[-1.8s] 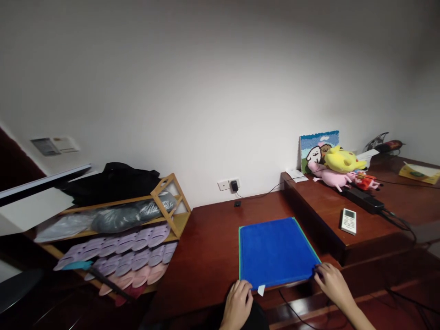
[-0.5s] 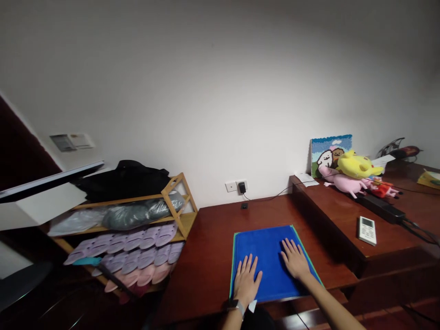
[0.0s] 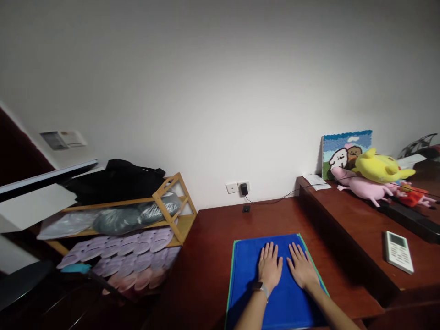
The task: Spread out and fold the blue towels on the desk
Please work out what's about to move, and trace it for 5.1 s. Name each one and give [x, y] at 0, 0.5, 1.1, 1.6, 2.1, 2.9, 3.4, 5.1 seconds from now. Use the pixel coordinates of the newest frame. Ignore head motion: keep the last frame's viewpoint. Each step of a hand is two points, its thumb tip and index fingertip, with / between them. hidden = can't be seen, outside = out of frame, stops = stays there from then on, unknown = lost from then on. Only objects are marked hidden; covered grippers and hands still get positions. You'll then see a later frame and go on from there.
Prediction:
blue towel with green edging: [274, 280] [274, 280] [274, 280] [274, 280] [274, 280] [276, 282] [273, 282] [252, 286]
left hand: [280, 258]/[276, 246] [250, 254]/[245, 242] [287, 254]/[284, 240] [249, 261]/[245, 249] [289, 308]/[288, 284] outside/[327, 318] [319, 318]/[323, 310] [235, 328]/outside
right hand: [287, 259]/[290, 246] [287, 257]/[290, 245] [290, 250]/[291, 238] [290, 248]/[292, 237] [306, 304]/[305, 282] [330, 308]/[338, 307] [326, 283]/[328, 281] [276, 296]/[283, 300]

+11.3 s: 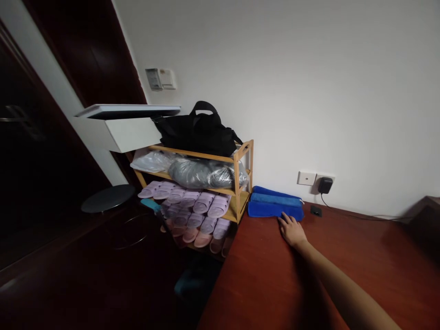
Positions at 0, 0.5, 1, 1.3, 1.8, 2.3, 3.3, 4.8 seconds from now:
plain blue towel: [275, 211] [275, 211] [272, 215] [303, 288] outside outside outside outside
right hand: [282, 226]/[278, 218] [299, 226]/[291, 217] [295, 229]/[292, 220] [326, 318]/[320, 316] unknown

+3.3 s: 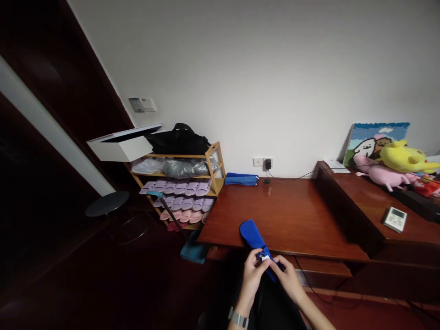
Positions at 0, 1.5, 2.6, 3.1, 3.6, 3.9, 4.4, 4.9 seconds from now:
plain blue towel: [256, 244] [276, 241] [274, 185] [267, 216] [266, 221] stops
left hand: [269, 258]/[264, 250] [246, 229]/[244, 225] [209, 172]/[208, 173] [220, 220]/[217, 222] [213, 234]/[210, 232] [213, 237]/[209, 235] [212, 221]/[214, 219] [228, 207]/[227, 200]
right hand: [270, 261]/[270, 267] [302, 239]/[302, 244] [343, 178]/[343, 174] unknown

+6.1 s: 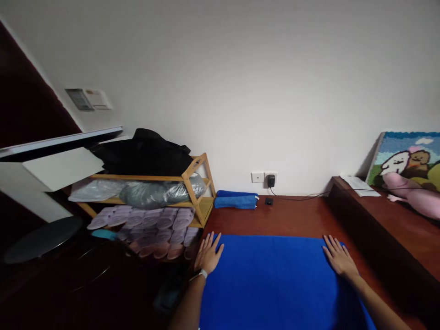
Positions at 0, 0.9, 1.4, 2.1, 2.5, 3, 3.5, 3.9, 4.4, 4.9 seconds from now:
right hand: [324, 249]/[320, 236] [274, 252]/[275, 239] [329, 253]/[328, 242] [244, 257]/[247, 242] [325, 254]/[323, 238] [307, 246]/[306, 233] [255, 256]/[256, 241] [326, 253]/[324, 240] [266, 251]/[267, 236] [309, 254]/[309, 241]

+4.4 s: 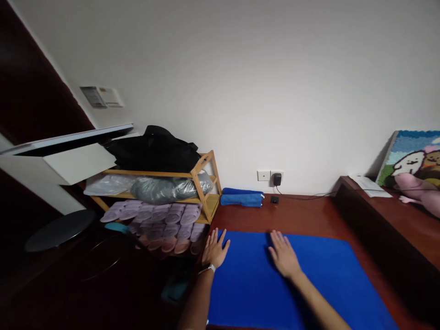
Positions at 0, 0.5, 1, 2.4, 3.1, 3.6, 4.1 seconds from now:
left hand: [228, 241]/[224, 229] [227, 241]/[224, 229] [216, 238]/[217, 231] [216, 281]/[218, 264] [215, 283]/[216, 264] unknown
right hand: [272, 248]/[273, 234] [315, 254]/[315, 240] [345, 271]/[345, 252] [362, 305]/[356, 286] [277, 278]/[277, 257] [293, 257]/[293, 243] [322, 255]/[320, 241]

